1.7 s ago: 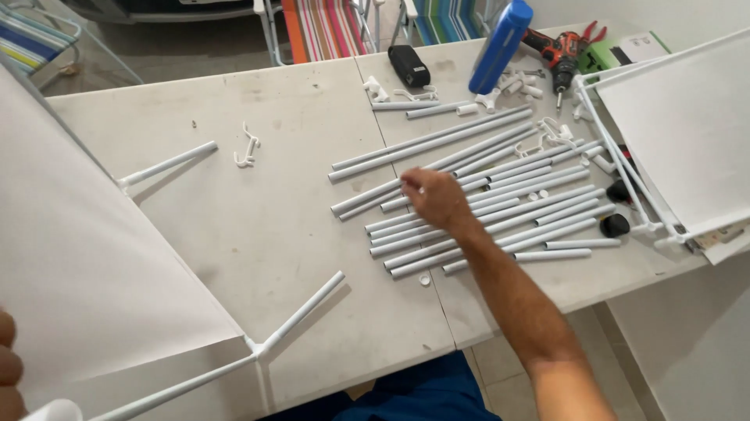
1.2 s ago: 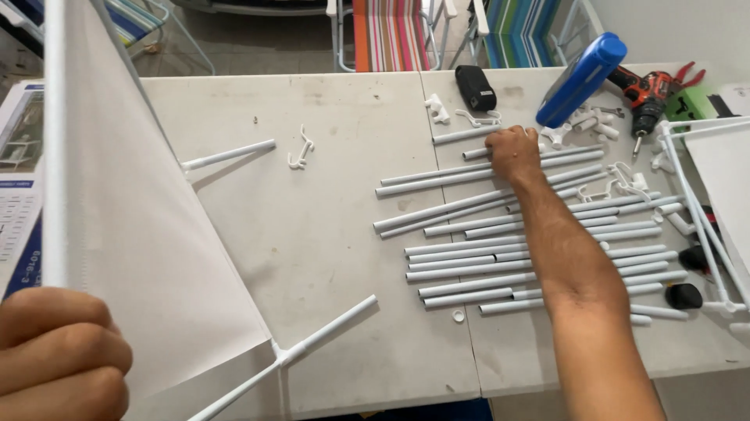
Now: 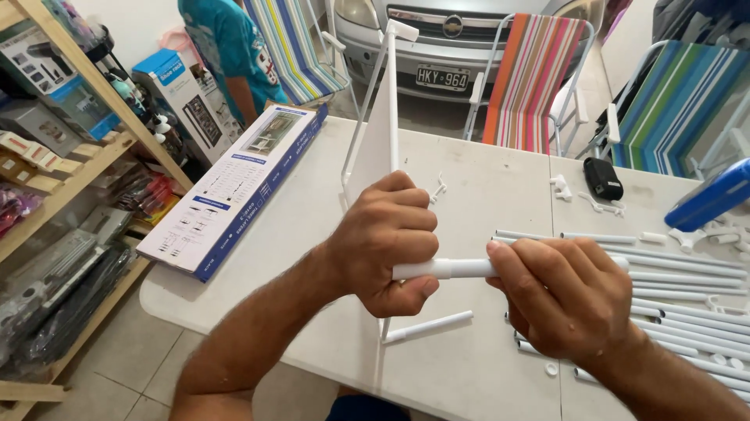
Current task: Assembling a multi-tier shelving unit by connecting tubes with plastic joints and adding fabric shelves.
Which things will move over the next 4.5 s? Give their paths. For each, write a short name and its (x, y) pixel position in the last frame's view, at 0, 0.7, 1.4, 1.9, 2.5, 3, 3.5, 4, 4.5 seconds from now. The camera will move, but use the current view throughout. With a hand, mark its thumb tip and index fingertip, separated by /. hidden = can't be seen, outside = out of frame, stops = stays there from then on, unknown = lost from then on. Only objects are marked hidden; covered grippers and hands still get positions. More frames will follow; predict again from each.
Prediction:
white fabric shelf with tube frame: (377, 152) (387, 165) (373, 248) (425, 158) (415, 171) (391, 173) (375, 185) (388, 190) (403, 184)
short white tube: (539, 267) (556, 319) (432, 399) hidden hidden (479, 17) (440, 23) (462, 13) outside
short white tube: (598, 239) (598, 239) (598, 239) (598, 239) (600, 227) (549, 238) (536, 249) (562, 268) (570, 258)
left hand: (434, 278)/(398, 262) (402, 292)/(432, 206) (412, 150)/(402, 125) (436, 250)/(395, 239) (449, 257)/(407, 245) (450, 259)/(416, 243) (441, 271)/(402, 249) (454, 282)/(412, 255) (471, 277)/(449, 218)
right hand: (490, 276)/(491, 249) (503, 325)/(502, 301) (402, 397)/(412, 396) (485, 286)/(480, 284) (584, 226)/(578, 229) (490, 245)/(478, 224) (474, 254)/(474, 236) (477, 256)/(482, 246) (514, 246)/(508, 233)

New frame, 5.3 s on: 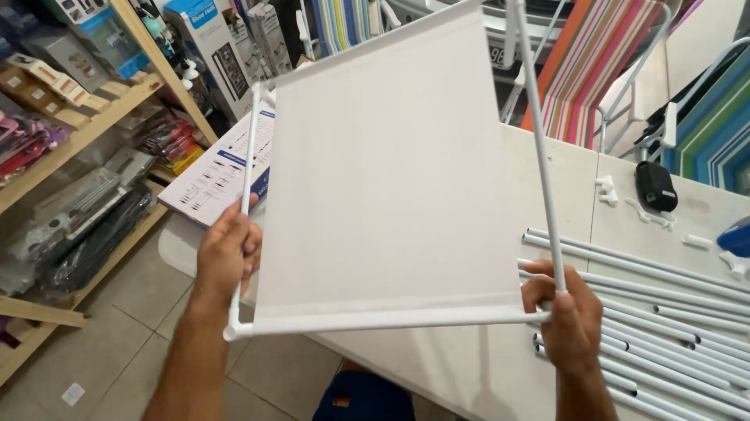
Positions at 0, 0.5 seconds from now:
white fabric shelf with tube frame: (384, 181) (414, 189)
short white tube: (548, 104) (530, 140)
short white tube: (604, 344) (534, 316)
left hand: (244, 215)/(258, 196) (302, 166)/(316, 151)
right hand: (567, 296)/(530, 269) (538, 310)/(521, 322)

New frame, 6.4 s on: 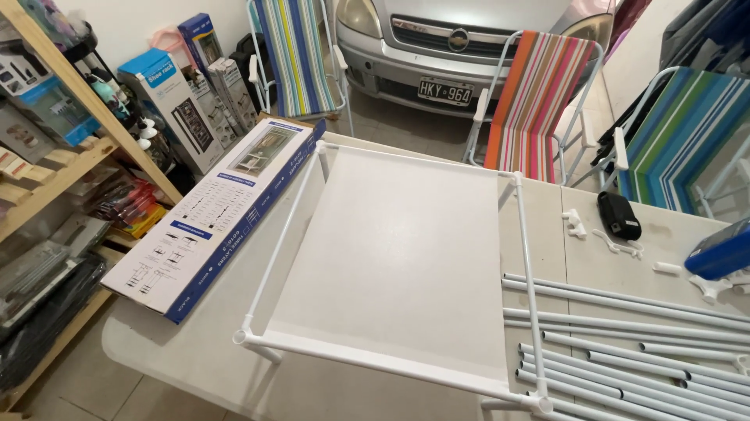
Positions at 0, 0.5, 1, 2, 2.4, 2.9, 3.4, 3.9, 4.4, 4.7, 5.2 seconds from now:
short white tube: hidden hidden hidden outside outside outside (658, 403) (648, 402) stops
short white tube: hidden hidden hidden hidden hidden hidden (579, 420) (581, 419) (688, 374) (662, 300) (688, 156)

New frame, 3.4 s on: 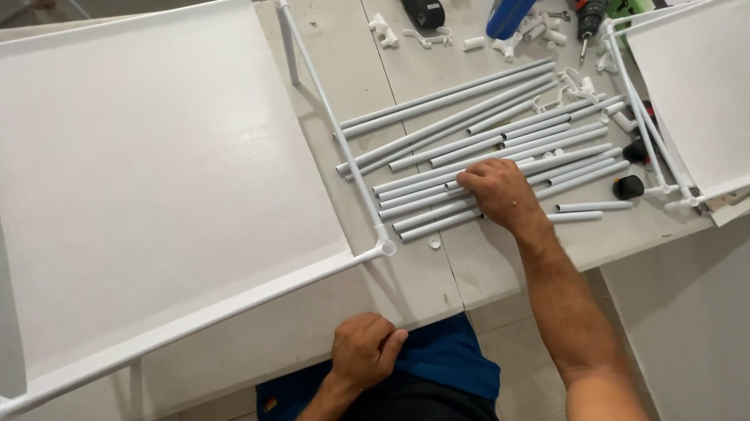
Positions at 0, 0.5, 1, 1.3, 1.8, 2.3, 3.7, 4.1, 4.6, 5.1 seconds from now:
white fabric shelf with tube frame: (158, 187) (158, 187) (158, 187) (158, 187) (158, 187) (158, 187) (155, 187) (155, 183) (153, 189) (198, 174)
short white tube: (439, 225) (440, 223) (494, 148) (451, 92) outside outside (446, 220) (424, 260) (406, 236) (407, 262)
left hand: (403, 331)/(386, 344) (400, 331)/(383, 343) (401, 325)/(382, 336) (397, 325)/(385, 333) (401, 319)/(384, 331) (398, 323)/(383, 333) (394, 277)/(385, 237) (404, 248)/(400, 253) (409, 250)/(405, 244) (373, 263)/(372, 255)
right hand: (473, 183)/(460, 183) (440, 229)/(442, 230) (491, 162)/(489, 147) (448, 91)/(453, 61) outside outside (424, 241)/(421, 222) (394, 271)/(402, 248) (380, 263)/(382, 241) (522, 209)/(519, 205)

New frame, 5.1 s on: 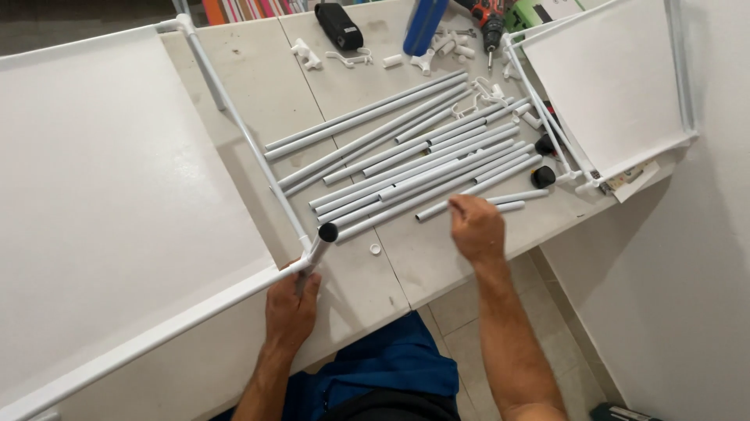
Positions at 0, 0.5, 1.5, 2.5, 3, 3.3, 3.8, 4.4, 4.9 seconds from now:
white fabric shelf with tube frame: (117, 205) (87, 217) (99, 206) (99, 211) (81, 218) (84, 228) (92, 222) (95, 229) (75, 233)
short white tube: (521, 196) (513, 202) outside outside outside outside outside outside outside
short white tube: (504, 208) (490, 215) outside outside outside (245, 10) outside (198, 25) (377, 153)
left hand: (315, 274)/(314, 266) (319, 271)/(316, 260) (322, 276)/(315, 258) (326, 277)/(316, 292) (323, 291)/(318, 298) (325, 289)/(323, 291) (333, 286)/(327, 283) (334, 286)/(328, 287) (314, 311)/(287, 294)
right hand: (451, 205)/(449, 202) (515, 218)/(499, 194) outside outside outside (211, 12)/(226, 16) (187, 12)/(217, 24) (175, 46)/(196, 15) (341, 156)/(344, 169)

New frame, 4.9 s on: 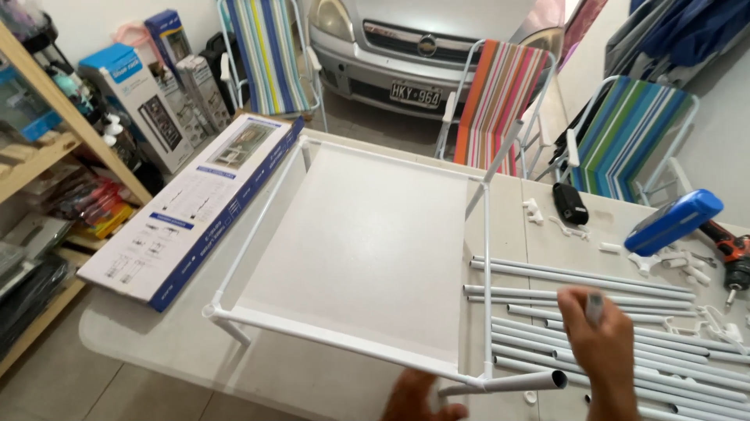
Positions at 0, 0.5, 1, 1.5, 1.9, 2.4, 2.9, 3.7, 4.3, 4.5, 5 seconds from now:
white fabric shelf with tube frame: (357, 243) (357, 243) (369, 239) (333, 244) (290, 247) (326, 228) (345, 230) (341, 226) (343, 232) stops
short white tube: (457, 389) (457, 389) (472, 390) (497, 334) (458, 246) (430, 383) (453, 366) hidden hidden hidden hidden
short white tube: (524, 382) (524, 382) (535, 372) (595, 283) (488, 153) (479, 138) (485, 128) (471, 141) (472, 131) stops
short white tube: (504, 147) (504, 147) (512, 145) (432, 80) (287, 102) (281, 94) (287, 95) (284, 112) (277, 102) stops
short white tube: (594, 310) (521, 400) (512, 389) (540, 340) (476, 229) (492, 274) (492, 385) (543, 340) (502, 345) (496, 343) (488, 340)
left hand: (459, 404)/(444, 373) (208, 210)/(207, 214) (265, 212)/(279, 212) (186, 263)/(198, 258) (226, 345)/(243, 347) (330, 327)/(341, 332) (369, 340)/(376, 337) (445, 358)/(444, 335) (461, 358)/(463, 365) (465, 360)/(460, 371) (450, 361)/(450, 353)
right hand: (559, 296)/(553, 306) (494, 396)/(496, 366) (483, 385)/(488, 357) (513, 315)/(504, 308) (459, 207)/(456, 197) (482, 257)/(473, 251) (499, 353)/(483, 380) (538, 344)/(536, 316) (471, 349)/(479, 341) (467, 348)/(472, 350) (462, 366)/(477, 328)

